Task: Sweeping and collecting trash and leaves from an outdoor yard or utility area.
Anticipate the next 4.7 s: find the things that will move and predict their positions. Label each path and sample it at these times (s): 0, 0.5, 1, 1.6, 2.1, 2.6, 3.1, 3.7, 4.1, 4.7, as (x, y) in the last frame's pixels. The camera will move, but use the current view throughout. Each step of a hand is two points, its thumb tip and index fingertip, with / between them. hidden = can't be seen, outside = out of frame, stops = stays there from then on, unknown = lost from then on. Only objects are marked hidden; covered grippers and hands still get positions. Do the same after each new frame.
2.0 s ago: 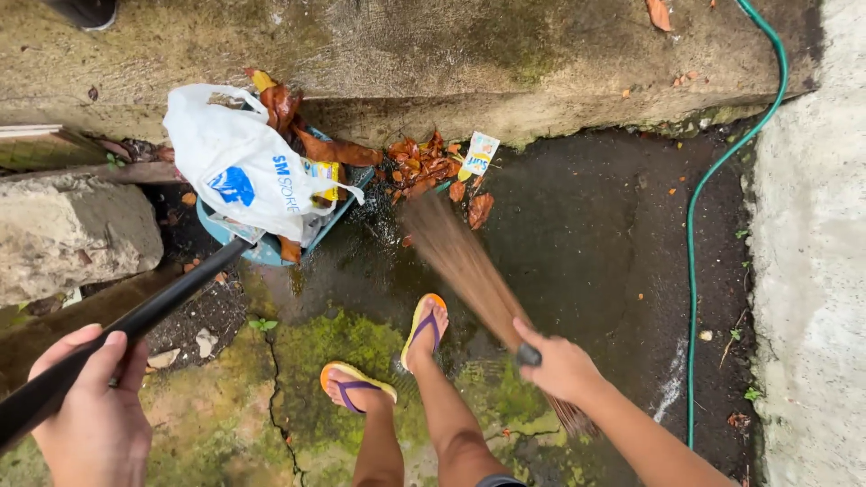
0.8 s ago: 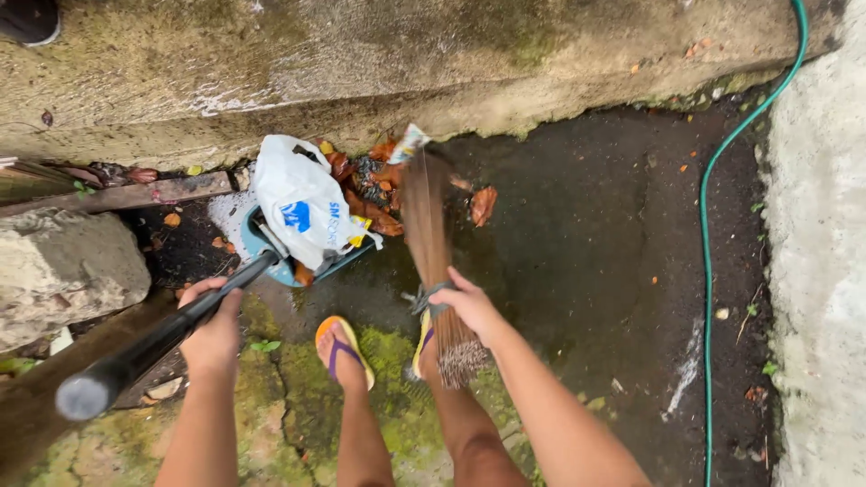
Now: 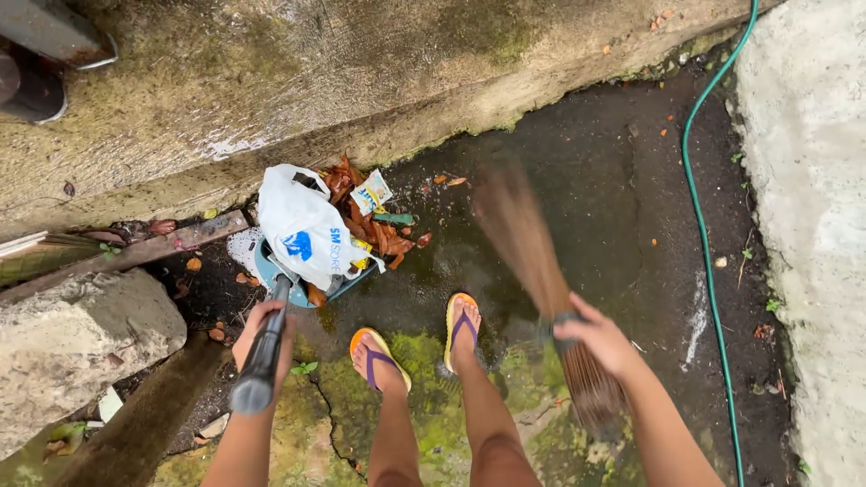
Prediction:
brown stick broom: (541, 281) (502, 305) (457, 310) (375, 284) (363, 318) (370, 349) (512, 395) outside outside outside
blue dustpan with long black handle: (284, 280) (284, 277) (282, 281) (275, 278) (275, 297) (293, 329) (431, 333) outside outside outside
white plastic bag with blue logo: (303, 227) (302, 223) (300, 228) (296, 228) (279, 239) (276, 268) (450, 248) outside outside outside
pile of brown leaves: (368, 223) (368, 218) (355, 211) (330, 182) (321, 195) (358, 222) (522, 222) (812, 481) outside outside
left hand: (291, 313)/(280, 304) (308, 309)/(299, 298) (308, 317)/(297, 302) (305, 298)/(294, 286) (299, 308)/(292, 296) (274, 356)/(259, 353) (419, 371)/(404, 362) outside outside outside
right hand: (558, 330)/(570, 295) (514, 349)/(523, 323) (478, 364)/(489, 331) (378, 335)/(396, 291) (374, 388)/(388, 334) (388, 446)/(401, 373) outside/(526, 425) outside outside outside

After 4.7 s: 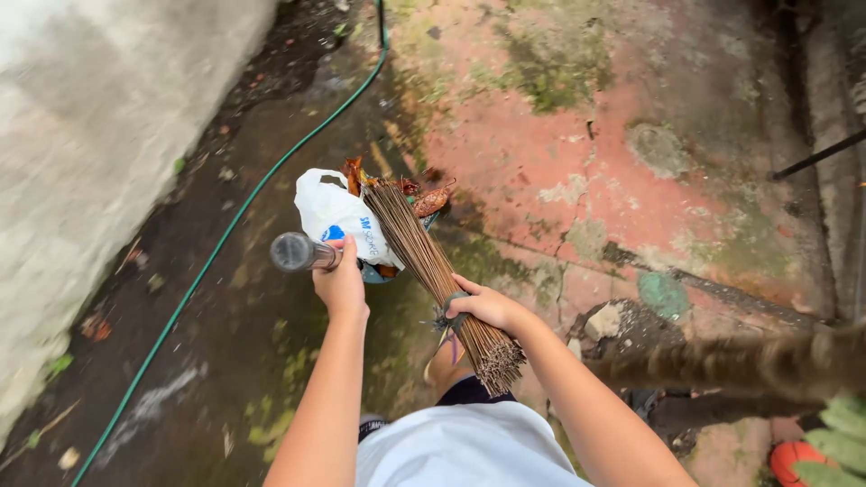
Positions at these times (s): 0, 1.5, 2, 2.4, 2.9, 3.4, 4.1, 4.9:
brown stick broom: (433, 273) (535, 5) outside outside outside outside outside outside
blue dustpan with long black handle: (368, 271) outside outside outside outside outside outside outside
white plastic bag with blue logo: (338, 216) outside outside outside outside outside outside outside
pile of brown leaves: (399, 189) outside outside outside outside outside outside outside
left hand: (348, 236)/(346, 244) outside outside outside outside outside outside outside
right hand: (451, 310)/(449, 275) (557, 18)/(549, 20) outside outside outside outside outside outside

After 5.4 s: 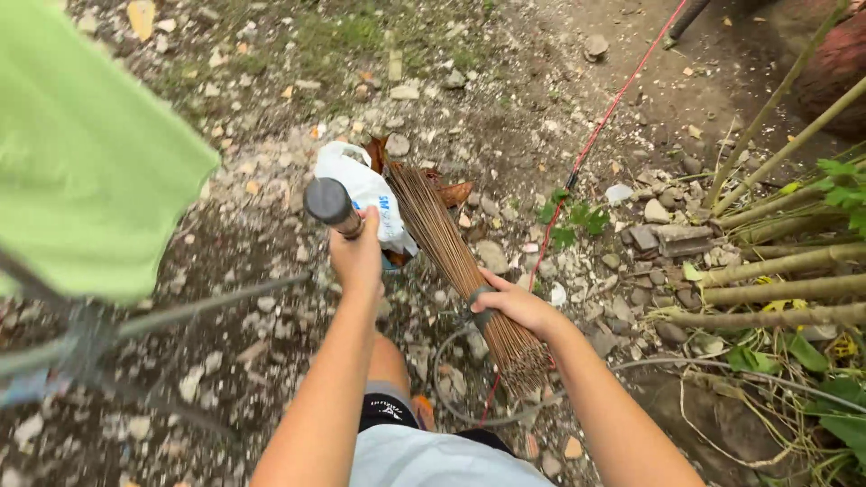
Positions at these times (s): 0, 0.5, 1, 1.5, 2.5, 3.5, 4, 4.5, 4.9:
brown stick broom: (460, 268) (430, 93) outside outside outside outside outside outside outside
blue dustpan with long black handle: (352, 227) (341, 34) outside outside outside outside outside outside outside
white plastic bag with blue logo: (363, 189) (353, 3) outside outside outside outside outside outside outside
pile of brown leaves: (433, 181) (413, 19) outside outside outside outside outside outside outside
left hand: (371, 212)/(365, 216) (356, 22)/(354, 35) outside outside outside outside outside outside outside
right hand: (478, 308)/(479, 272) (442, 120)/(448, 108) outside outside outside outside outside outside outside

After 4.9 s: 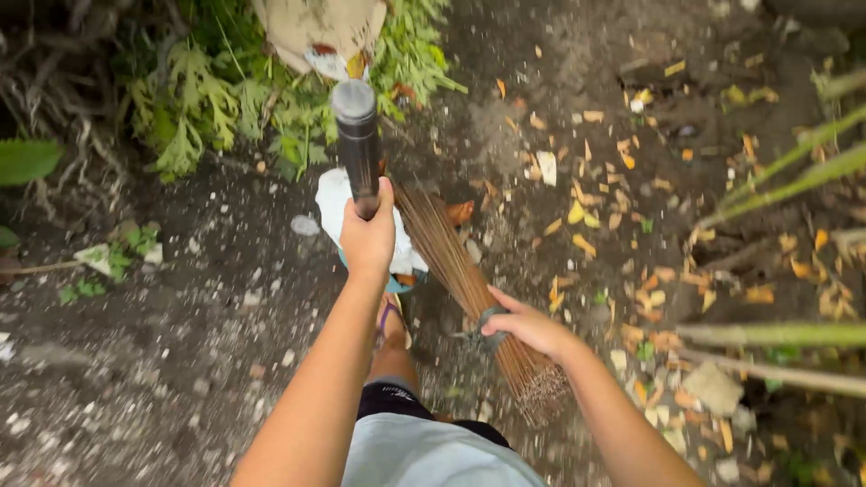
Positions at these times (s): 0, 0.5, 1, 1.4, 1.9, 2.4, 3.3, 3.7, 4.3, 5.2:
brown stick broom: (467, 291) (480, 127) (476, 11) outside outside outside outside outside outside outside
blue dustpan with long black handle: (394, 281) (389, 93) outside outside outside outside outside outside outside outside
white plastic bag with blue logo: (345, 214) (391, 21) outside outside outside outside hidden hidden hidden hidden
pile of brown leaves: (449, 211) (450, 116) (427, 32) outside outside outside outside stops
left hand: (388, 183)/(383, 211) (424, 29)/(415, 57) outside outside outside outside outside outside outside outside
right hand: (489, 329)/(490, 287) (502, 145)/(498, 130) (503, 17)/(488, 13) outside outside outside outside outside outside outside

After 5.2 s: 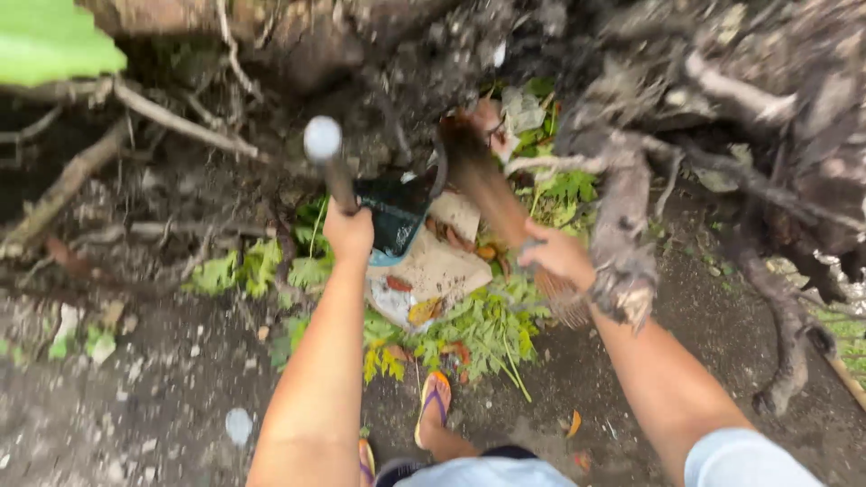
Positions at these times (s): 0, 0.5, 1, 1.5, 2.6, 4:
brown stick broom: (507, 219) (490, 239) (484, 271) (466, 267) (453, 424) outside
blue dustpan with long black handle: (390, 219) (384, 230) (369, 253) (373, 259) (344, 460) outside
left hand: (362, 216)/(352, 203) (361, 208)/(351, 195) (350, 226)/(342, 217) (357, 227)/(349, 217) (370, 460)/(353, 450) outside
right hand: (519, 264)/(521, 224) (512, 278)/(512, 238) (534, 307)/(522, 266) (508, 303)/(498, 262) (491, 463)/(478, 401) outside

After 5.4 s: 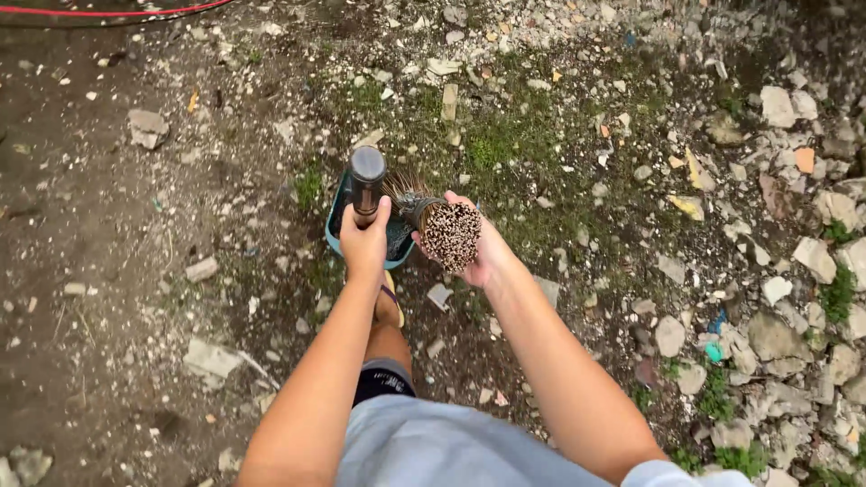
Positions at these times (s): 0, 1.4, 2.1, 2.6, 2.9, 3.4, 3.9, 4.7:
brown stick broom: (433, 223) outside outside outside outside outside outside outside
blue dustpan with long black handle: (368, 223) outside outside outside outside outside outside outside
left hand: (382, 207)/(376, 214) outside outside outside outside outside outside outside
right hand: (450, 197)/(428, 217) outside outside outside outside outside outside outside

